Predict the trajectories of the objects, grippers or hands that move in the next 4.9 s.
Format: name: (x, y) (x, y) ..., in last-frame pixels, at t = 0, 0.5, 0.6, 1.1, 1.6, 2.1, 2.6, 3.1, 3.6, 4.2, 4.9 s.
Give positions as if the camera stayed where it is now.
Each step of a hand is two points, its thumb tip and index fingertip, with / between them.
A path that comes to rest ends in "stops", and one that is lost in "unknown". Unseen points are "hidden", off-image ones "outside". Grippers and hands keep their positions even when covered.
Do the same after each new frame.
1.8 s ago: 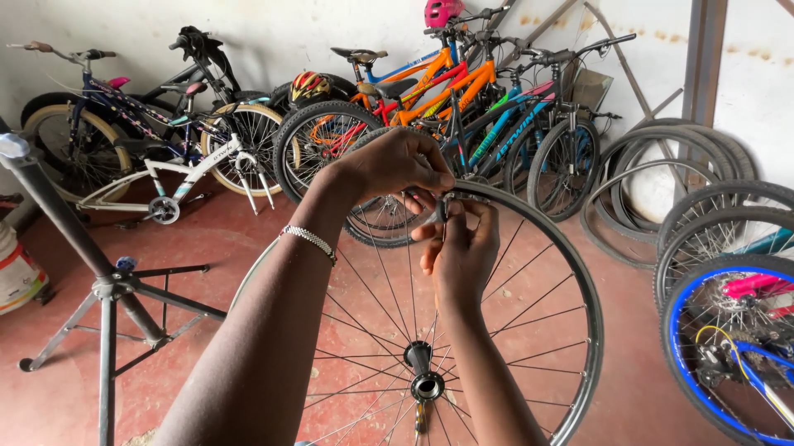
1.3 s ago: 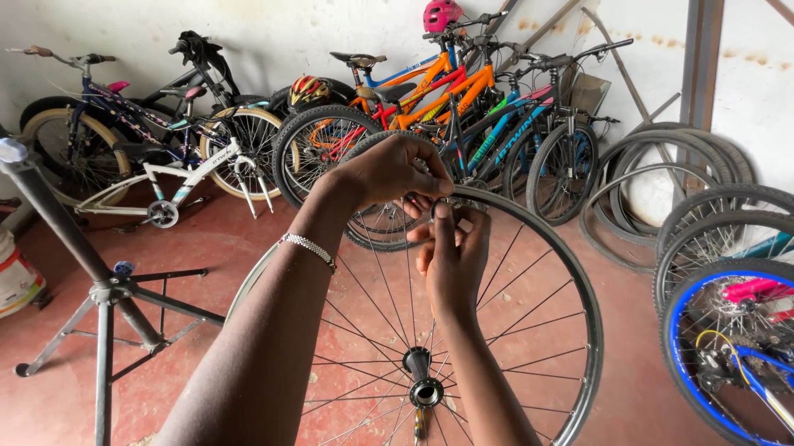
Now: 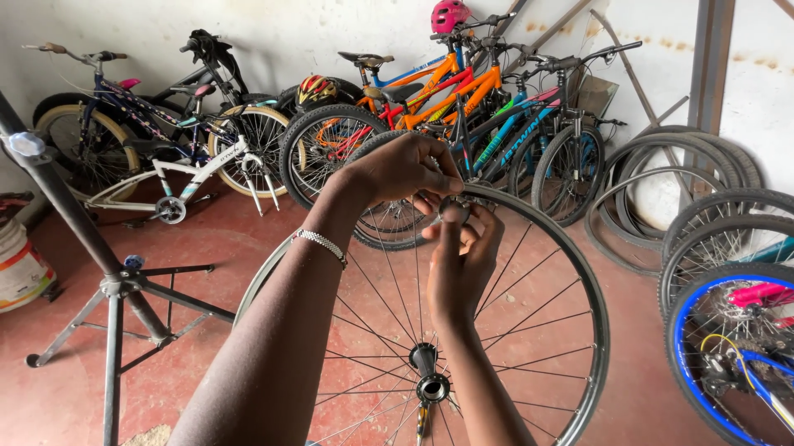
small round metal spoke wrench: (452, 208) (451, 207) (452, 209) (453, 210) (450, 208) (451, 210) (451, 209) (450, 210) (454, 207) (481, 229) (462, 211)
left hand: (461, 189)/(458, 180) (459, 189)/(458, 180) (459, 189)/(458, 180) (461, 189)/(458, 181) (460, 187)/(457, 180) (459, 189)/(459, 181) (460, 189)/(459, 180) (460, 189)/(459, 180) (463, 188)/(461, 180) (473, 181)/(470, 175) (488, 178)/(488, 178)
right hand: (452, 209)/(462, 208) (453, 218)/(444, 217) (455, 216)/(465, 205) (436, 207)/(456, 210) (461, 215)/(442, 216) (471, 210)/(449, 218) (432, 214)/(463, 208) (463, 214)/(465, 204) (458, 204)/(448, 211) (493, 230)/(471, 232) (461, 211)/(469, 199)

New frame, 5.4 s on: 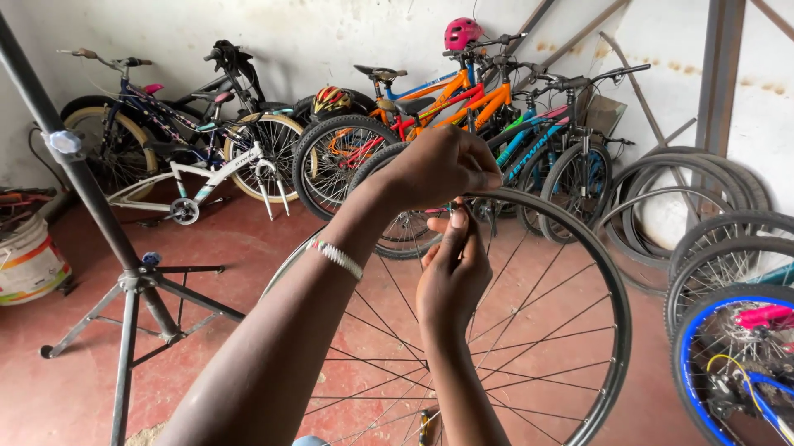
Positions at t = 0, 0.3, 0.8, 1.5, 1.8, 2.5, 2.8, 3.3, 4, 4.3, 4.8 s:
small round metal spoke wrench: (455, 211) (447, 217) (478, 216) (467, 226) stops
left hand: (497, 180)/(497, 177) (428, 199)/(452, 177) (479, 195)/(498, 187) (482, 192)/(478, 194) (483, 197)/(472, 204) (476, 196)/(470, 201) stops
right hand: (462, 216)/(455, 205) (464, 221)/(425, 228) (487, 229)/(464, 224) (481, 227)/(468, 225) (442, 230)/(479, 229) (474, 227)/(465, 229) (469, 232)/(479, 228) (471, 235)/(458, 242) (471, 232)/(472, 232) (458, 233)/(467, 232) (476, 235)/(463, 229)

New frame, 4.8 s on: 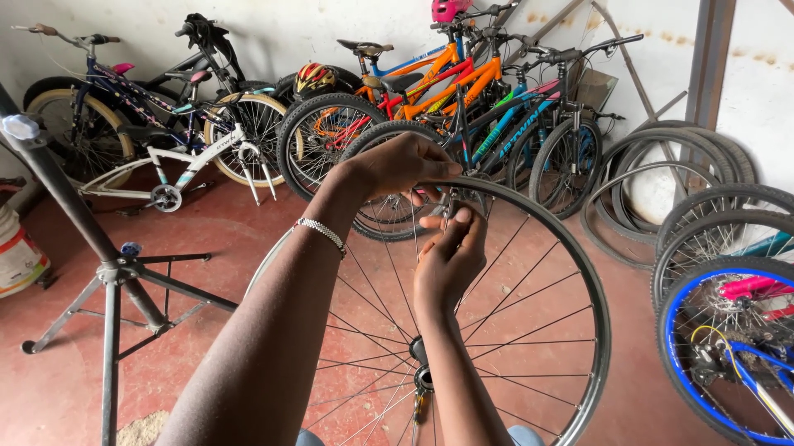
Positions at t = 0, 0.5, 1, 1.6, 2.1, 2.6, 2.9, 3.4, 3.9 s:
right hand: (462, 215)/(449, 209) (448, 214)/(447, 207) (461, 213)/(445, 210) (434, 209)/(443, 199) (458, 211)/(450, 206) (430, 208)/(445, 200) (453, 215)/(436, 210) (447, 202)/(438, 210) (451, 216)/(440, 207)

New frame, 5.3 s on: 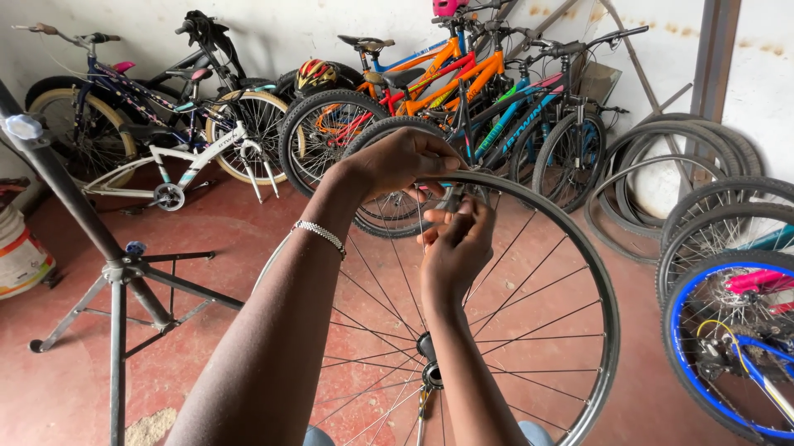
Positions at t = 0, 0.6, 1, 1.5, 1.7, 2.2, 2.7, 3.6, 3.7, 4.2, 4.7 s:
right hand: (468, 205)/(460, 201) (444, 204)/(457, 199) (462, 210)/(468, 197) (439, 197)/(462, 197) (440, 204)/(464, 197) (462, 207)/(468, 199) (462, 198)/(448, 205) (461, 204)/(468, 196) (475, 204)/(456, 199) (435, 189)/(460, 195) (463, 202)/(455, 196)

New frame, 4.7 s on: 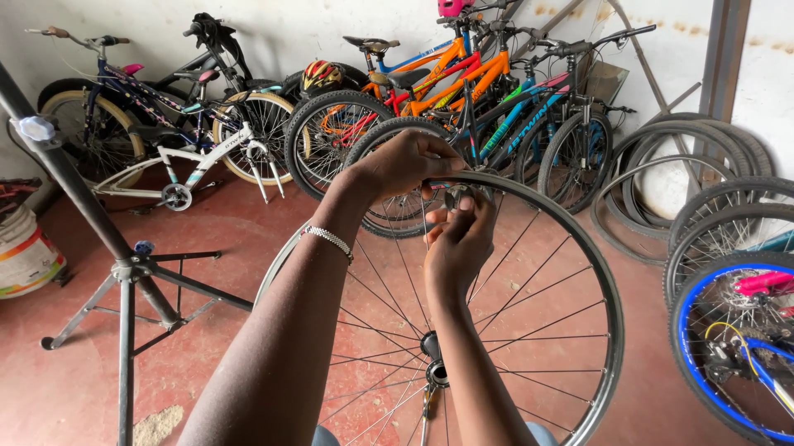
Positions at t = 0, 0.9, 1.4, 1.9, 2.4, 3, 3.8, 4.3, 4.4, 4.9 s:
right hand: (467, 202)/(459, 196) (443, 199)/(472, 195) (442, 195)/(473, 185) (460, 203)/(452, 201) (438, 197)/(470, 192) (448, 201)/(470, 187) (446, 191)/(460, 195) (470, 198)/(450, 197) (471, 194)/(458, 196) (480, 191)/(450, 192)

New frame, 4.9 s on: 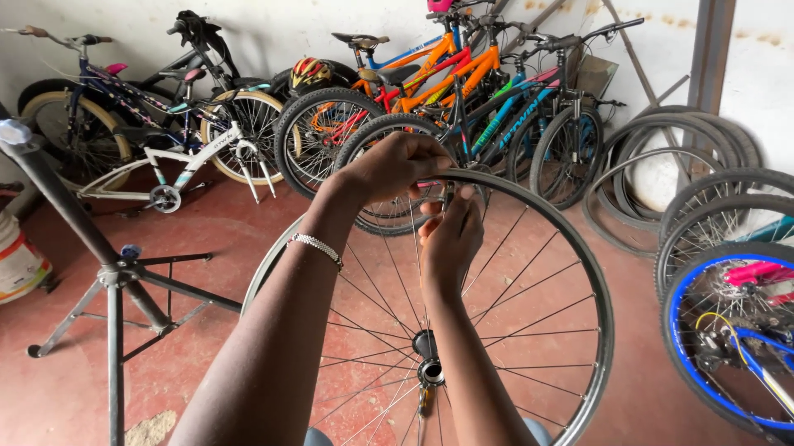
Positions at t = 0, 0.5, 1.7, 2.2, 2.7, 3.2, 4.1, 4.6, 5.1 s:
small round metal spoke wrench: (448, 195) (445, 200) (414, 200) (409, 210) (410, 200) (413, 202) (415, 202) (412, 198) (415, 204)
left hand: (448, 164)/(450, 165) (448, 164)/(451, 162) (438, 165)/(441, 162) (433, 166)/(436, 161) (428, 166)/(429, 162) (431, 166)/(431, 157) (422, 164)/(420, 178) (422, 172)/(422, 172) (426, 189)/(413, 179)
right hand: (466, 188)/(436, 190) (454, 199)/(443, 204) (410, 205)/(411, 204) (420, 207)/(411, 203) (392, 204)/(406, 197) (400, 202)/(419, 193) (393, 207)/(420, 202) (421, 200)/(398, 212) (396, 206)/(416, 207)

